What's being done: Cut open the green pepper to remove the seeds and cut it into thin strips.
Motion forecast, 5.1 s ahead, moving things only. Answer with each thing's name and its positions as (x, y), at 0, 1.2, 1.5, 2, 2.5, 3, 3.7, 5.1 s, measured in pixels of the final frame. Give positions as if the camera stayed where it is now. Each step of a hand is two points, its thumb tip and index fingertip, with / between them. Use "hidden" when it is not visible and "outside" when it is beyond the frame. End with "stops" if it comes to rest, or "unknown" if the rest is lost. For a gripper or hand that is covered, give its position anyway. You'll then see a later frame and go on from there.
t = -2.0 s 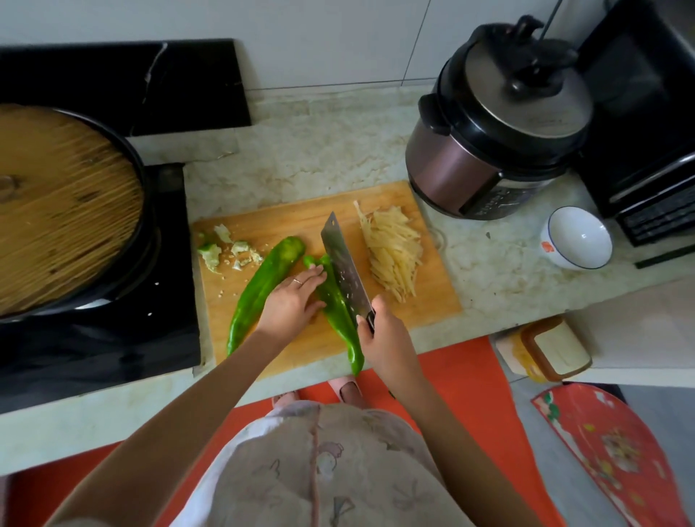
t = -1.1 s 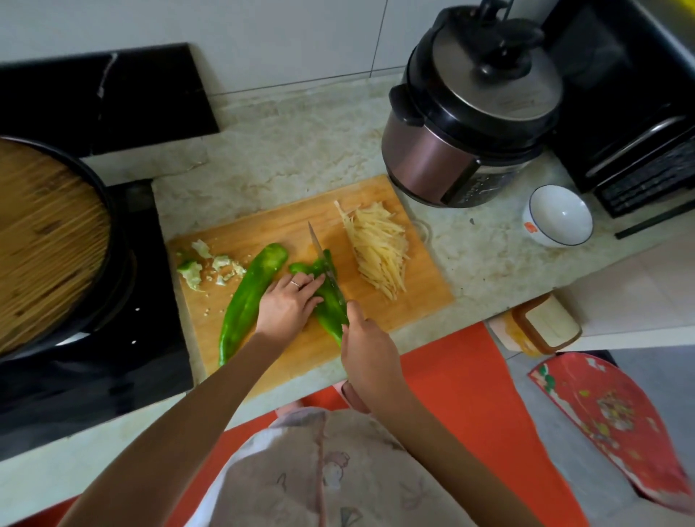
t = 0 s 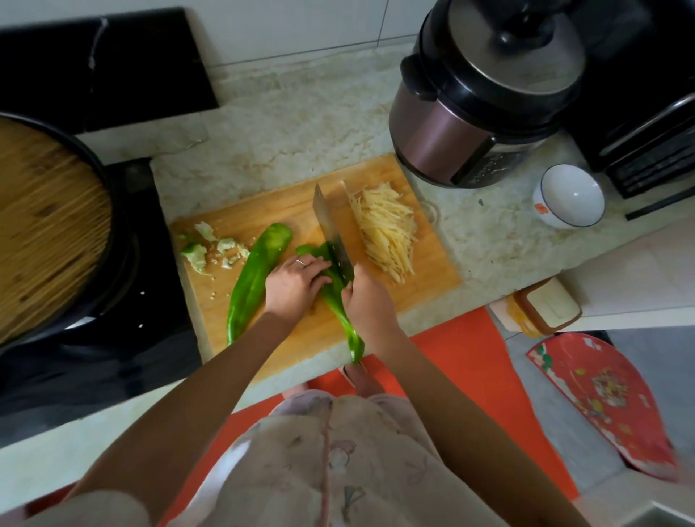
cleaver with black handle: (337, 246) (340, 252) (340, 245) (360, 298) (353, 266) (398, 293) (373, 295) (340, 249)
long green pepper: (333, 294) (335, 294) (336, 293) (340, 299) (341, 301) (344, 298) (336, 277) (334, 276)
left hand: (326, 276)/(326, 266) (326, 280)/(323, 269) (325, 280)/(322, 269) (324, 278)/(321, 268) (324, 279)/(321, 269) (355, 312)/(344, 283) (342, 288)/(330, 251) (319, 287)/(315, 265)
right hand: (349, 282)/(351, 273) (354, 300)/(356, 286) (350, 291)/(350, 286) (368, 342)/(371, 330) (361, 307)/(359, 303) (406, 334)/(411, 338) (387, 337)/(388, 329) (353, 286)/(355, 281)

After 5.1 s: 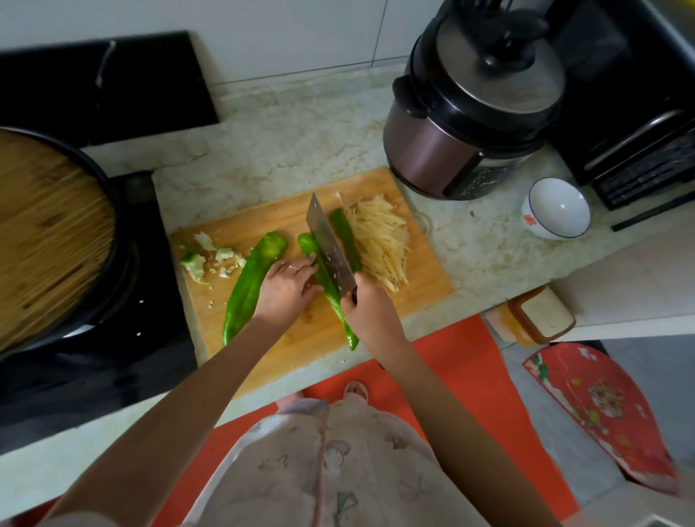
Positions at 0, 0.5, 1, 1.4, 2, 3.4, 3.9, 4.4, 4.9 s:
cleaver with black handle: (335, 258) (334, 256) (332, 257) (320, 247) (320, 236) (363, 309) (347, 287) (415, 242) (417, 256)
long green pepper: (329, 285) (327, 283) (326, 280) (327, 277) (324, 277) (333, 284) (332, 286) (343, 279) (332, 256)
left hand: (315, 295)/(310, 274) (317, 293)/(311, 266) (319, 291)/(312, 263) (318, 292)/(311, 264) (319, 292)/(312, 265) (322, 285)/(313, 256) (320, 290)/(312, 262) (357, 282)/(306, 255) (333, 269)/(314, 234)
right hand: (347, 293)/(350, 288) (349, 292)/(349, 284) (344, 293)/(347, 287) (336, 291)/(338, 268) (334, 275)/(339, 277) (384, 348)/(383, 346) (361, 330)/(364, 328) (422, 284)/(419, 293) (422, 293)/(425, 306)

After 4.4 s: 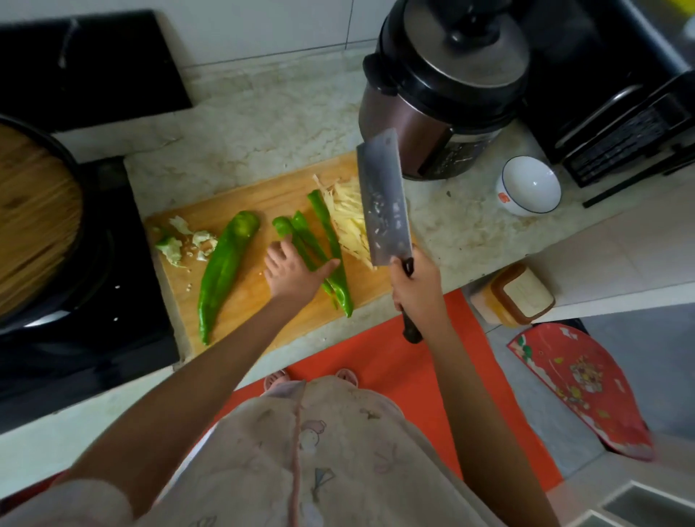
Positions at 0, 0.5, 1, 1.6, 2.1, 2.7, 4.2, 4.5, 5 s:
cleaver with black handle: (387, 215) (390, 230) (390, 195) (388, 189) (338, 229) (330, 256) (348, 247) (341, 253) (330, 257)
long green pepper: (321, 258) (309, 236) (306, 230) (306, 233) (286, 279) (283, 288) (299, 289) stops
left hand: (335, 260)/(284, 236) (311, 249)/(291, 215) (303, 222)/(277, 200) (312, 219)/(292, 189) (297, 292)/(270, 259) (295, 286)/(267, 255) (307, 280)/(289, 247) (306, 277)/(288, 259) (299, 271)/(284, 260)
right hand: (396, 256)/(392, 264) (397, 267)/(399, 277) (405, 229)/(412, 239) (406, 217)/(413, 227) (357, 254)/(370, 264) (343, 285)/(349, 285) (362, 277)/(368, 278) (361, 281)/(370, 291) (359, 287)/(353, 281)

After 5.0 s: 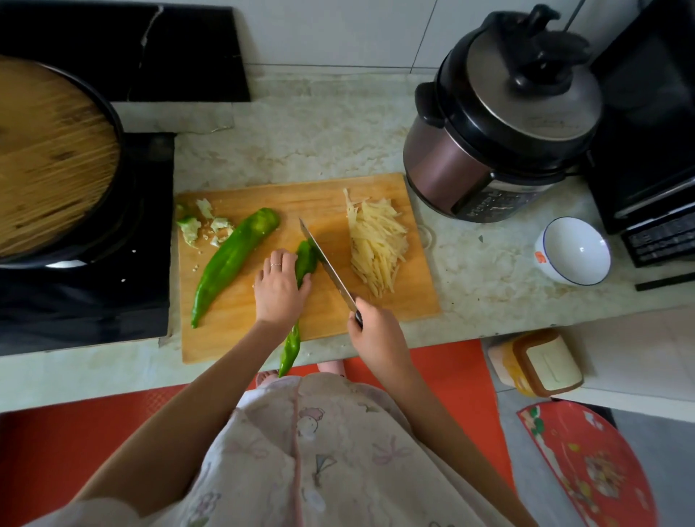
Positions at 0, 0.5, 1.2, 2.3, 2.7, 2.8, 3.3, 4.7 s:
cleaver with black handle: (333, 276) (327, 270) (333, 278) (330, 269) (319, 274) (319, 274) (320, 266) (315, 264)
right hand: (354, 314)/(351, 306) (342, 301)/(343, 297) (349, 307)/(345, 285) (351, 299)/(349, 294) (346, 305)/(342, 291) (348, 304)/(342, 288) (345, 298)/(344, 295) (332, 294)/(337, 300)

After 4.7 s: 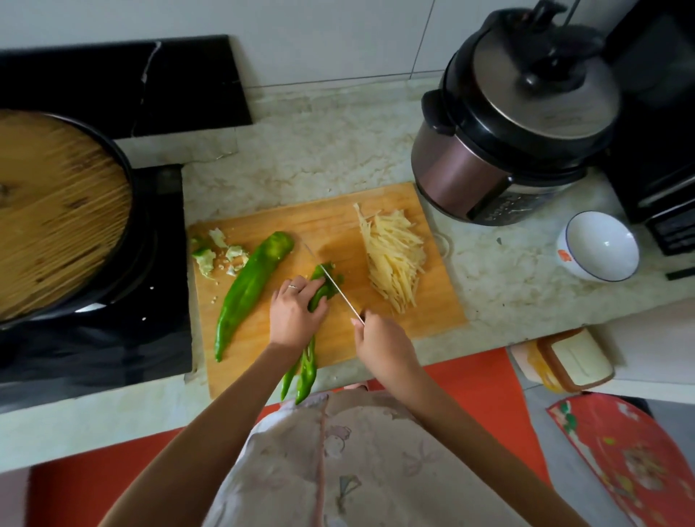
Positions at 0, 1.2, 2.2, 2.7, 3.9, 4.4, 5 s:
cleaver with black handle: (335, 285) (320, 261) (327, 283) (312, 290) stops
long green pepper: (311, 326) (310, 329) (307, 331) (307, 334) stops
left hand: (320, 298)/(319, 287) (325, 314)/(324, 294) (324, 299)/(319, 281) (323, 303)/(320, 296) (319, 303)/(320, 296) (316, 307)/(316, 307) (323, 299)/(323, 296)
right hand: (355, 315)/(361, 320) (340, 293)/(347, 295) (347, 305)/(350, 313) (339, 315)/(334, 309) (332, 318)/(333, 317) (332, 318)/(332, 313) (335, 317)/(334, 311)

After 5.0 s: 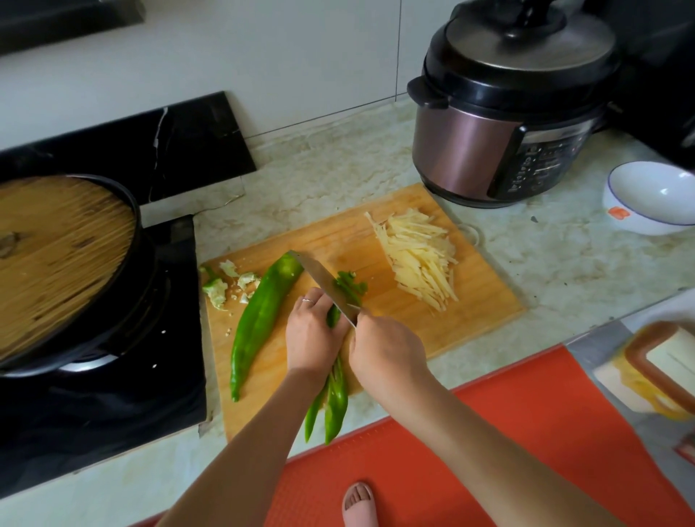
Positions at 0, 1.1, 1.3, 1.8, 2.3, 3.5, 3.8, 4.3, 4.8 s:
cleaver with black handle: (331, 290) (335, 284) (335, 281) (349, 284) (344, 295) (341, 286) (345, 278) (340, 275) (346, 287)
left hand: (346, 308)/(346, 307) (344, 314)/(342, 306) (343, 312)/(341, 300) (343, 313)/(339, 296) (345, 313)/(341, 298) (343, 316)/(338, 299) (343, 315)/(339, 306) (343, 322)/(338, 308) (347, 320)/(341, 307)
right hand: (361, 319)/(360, 316) (364, 319)/(362, 305) (362, 312)/(360, 304) (369, 333)/(377, 338) (362, 325)/(364, 317) (362, 320)/(367, 325) (362, 313)/(370, 318) (361, 311)/(372, 317) (365, 330)/(373, 329)

